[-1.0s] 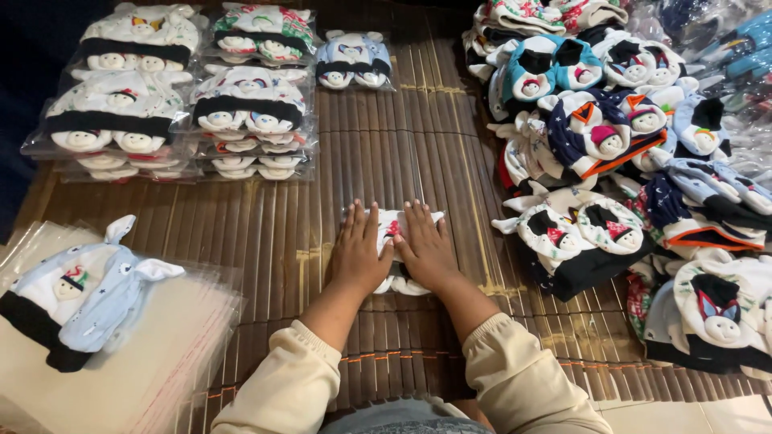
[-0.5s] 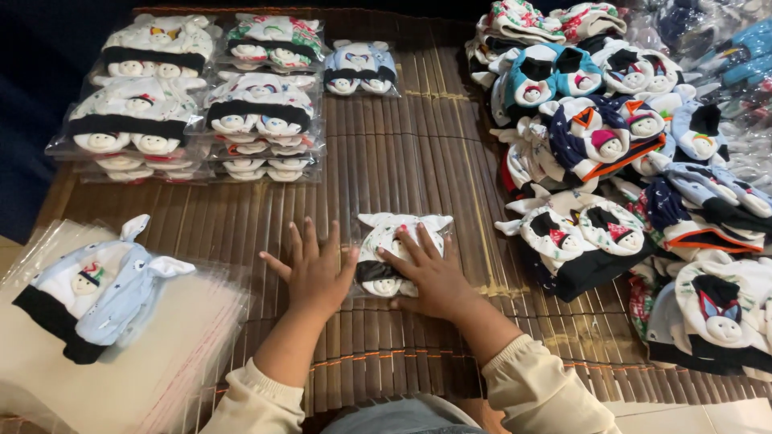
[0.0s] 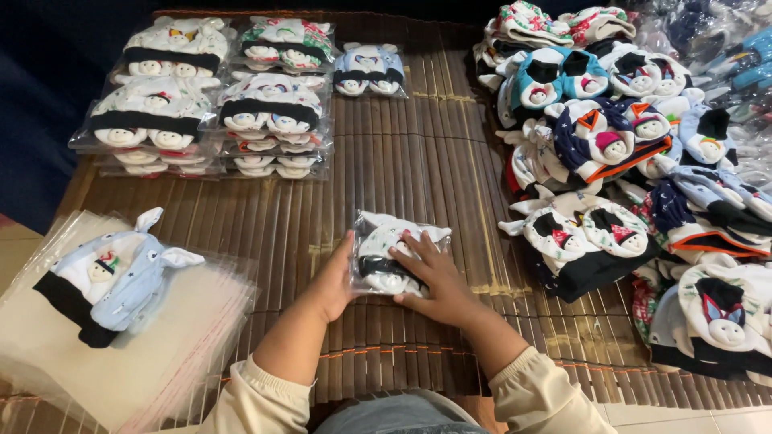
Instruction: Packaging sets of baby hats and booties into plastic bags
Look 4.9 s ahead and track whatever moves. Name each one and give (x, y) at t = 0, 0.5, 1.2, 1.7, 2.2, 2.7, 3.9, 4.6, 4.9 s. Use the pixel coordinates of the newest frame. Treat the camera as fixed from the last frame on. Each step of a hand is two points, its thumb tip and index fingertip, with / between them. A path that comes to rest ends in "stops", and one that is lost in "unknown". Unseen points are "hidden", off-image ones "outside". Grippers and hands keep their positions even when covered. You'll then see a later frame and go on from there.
bagged white hat and booties set: (399, 257) (399, 255) (398, 192) (398, 65) (381, 59) (370, 63) stops
white eared hat with black brim: (584, 247) (584, 247) (584, 247) (584, 247) (584, 247) (584, 247) (559, 244) (561, 237) (481, 222)
white bootie with snowman face: (556, 234) (556, 234) (556, 234) (556, 234) (556, 234) (556, 234) (543, 231) (543, 214) (468, 191)
white bootie with snowman face: (616, 230) (616, 230) (616, 230) (616, 230) (616, 230) (616, 230) (596, 227) (592, 232) (506, 225)
left hand: (352, 227)/(371, 237) (365, 245)/(362, 229) (340, 187)/(332, 167) (369, 202)/(366, 173) (372, 206)/(369, 174) (372, 206)/(369, 174) (534, 244)/(516, 243) (539, 228)/(530, 219) (453, 206)/(448, 189)
right hand: (394, 301)/(388, 251) (448, 263)/(477, 227) (430, 193)/(435, 187) (427, 70)/(427, 64) (402, 56)/(406, 55) (374, 81)/(392, 51) (589, 216)/(609, 197) (586, 225)/(606, 212) (499, 215)/(516, 198)

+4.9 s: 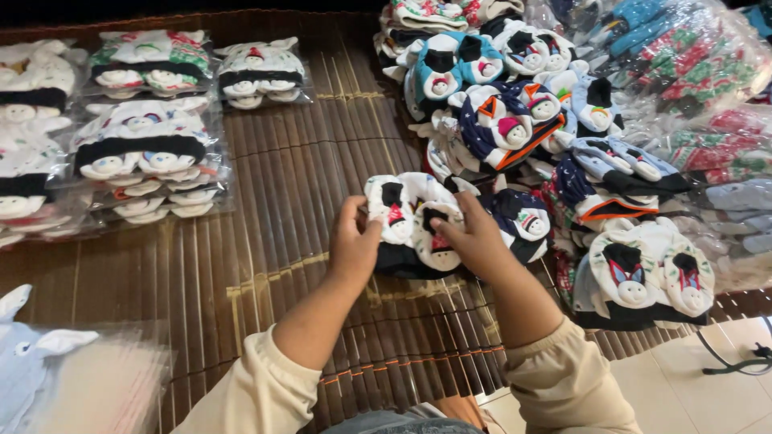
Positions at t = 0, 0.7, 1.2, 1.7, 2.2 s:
white eared hat with black brim: (413, 231) (322, 267) stops
white bootie with snowman face: (390, 206) (284, 269) (279, 267) (225, 262) (240, 286)
white bootie with snowman face: (437, 233) (345, 268) (348, 271) (411, 229) (398, 250)
left hand: (379, 222)/(372, 203) (286, 282)/(279, 249) (291, 286)/(292, 263) (224, 284)/(227, 269) (253, 323)/(249, 301)
right hand: (427, 224)/(442, 202) (348, 275)/(346, 246) (351, 301)/(334, 267) (416, 248)/(415, 219) (398, 295)/(388, 250)

